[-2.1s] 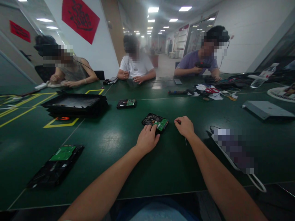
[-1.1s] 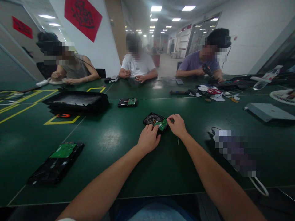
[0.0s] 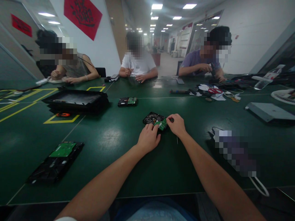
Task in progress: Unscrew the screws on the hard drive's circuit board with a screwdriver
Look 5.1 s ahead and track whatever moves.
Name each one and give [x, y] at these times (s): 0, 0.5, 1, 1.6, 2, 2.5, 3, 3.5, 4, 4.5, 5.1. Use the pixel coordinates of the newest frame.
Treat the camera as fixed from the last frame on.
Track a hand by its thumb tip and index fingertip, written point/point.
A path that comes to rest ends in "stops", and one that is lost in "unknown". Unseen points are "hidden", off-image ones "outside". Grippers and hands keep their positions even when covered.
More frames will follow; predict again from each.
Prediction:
black hard drive with green circuit board: [155, 121] [155, 121] [155, 121] [155, 121] [155, 121] [155, 121] [157, 121] [158, 123] [158, 125] [158, 129] [161, 130]
yellow and black screwdriver: [177, 135] [177, 135] [177, 134] [178, 136] [177, 134] [178, 135] [182, 134] [181, 131] [187, 134] [185, 131] [166, 130]
left hand: [160, 134]/[159, 126] [160, 134]/[160, 126] [160, 134]/[159, 126] [160, 134]/[159, 126] [160, 134]/[159, 126] [160, 134]/[159, 126] [158, 128]/[152, 119] [150, 121]/[143, 117] [149, 120]/[144, 115] [148, 119]/[146, 123] [157, 125]/[156, 127]
right hand: [168, 118]/[168, 120] [170, 118]/[169, 119] [168, 118]/[168, 119] [169, 119]/[167, 119] [169, 118]/[168, 119] [169, 118]/[167, 119] [176, 117]/[174, 117] [173, 117]/[172, 119] [174, 120]/[174, 122] [180, 116]/[177, 116] [167, 118]/[167, 114]

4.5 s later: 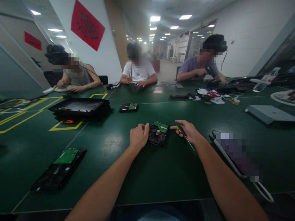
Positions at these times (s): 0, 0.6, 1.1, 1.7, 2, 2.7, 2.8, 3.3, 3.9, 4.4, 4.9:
yellow and black screwdriver: [184, 135] [165, 135] [158, 136] [137, 118] [145, 110] [149, 105] [148, 106] [148, 110] [150, 112] stops
left hand: [148, 124]/[146, 128] [156, 130]/[155, 132] [164, 137]/[161, 134] [141, 115]/[141, 118] [150, 106]/[143, 97] [151, 107]/[153, 101] [149, 107]/[151, 102] [150, 111]/[155, 104] [151, 112]/[156, 106] [151, 112]/[155, 106] [152, 109]/[155, 105]
right hand: [179, 121]/[176, 120] [166, 123]/[166, 119] [158, 130]/[156, 121] [166, 125]/[168, 122] [164, 123]/[167, 122] [164, 122]/[165, 123] [164, 122]/[165, 123] [163, 124]/[165, 123] stops

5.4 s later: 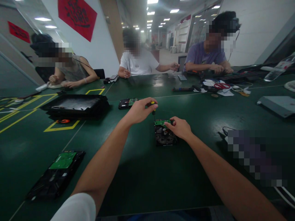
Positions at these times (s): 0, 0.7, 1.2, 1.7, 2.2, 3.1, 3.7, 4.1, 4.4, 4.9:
right hand: [166, 122]/[170, 121] [166, 122]/[170, 121] [174, 116]/[176, 117] [173, 120]/[181, 111] [177, 116]/[184, 107] [180, 120]/[176, 123] [179, 115]/[174, 116] [175, 117]/[170, 118] [165, 123]/[165, 124] [166, 125]/[164, 123]

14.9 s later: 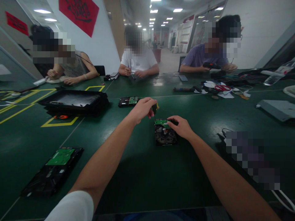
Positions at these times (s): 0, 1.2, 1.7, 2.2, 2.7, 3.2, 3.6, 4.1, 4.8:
left hand: [158, 101]/[158, 105] [159, 101]/[159, 108] [158, 102]/[159, 108] [158, 102]/[158, 108] [158, 102]/[160, 110] [157, 103]/[159, 111] [157, 103]/[159, 110] [156, 104]/[159, 110] [158, 105]/[160, 112]

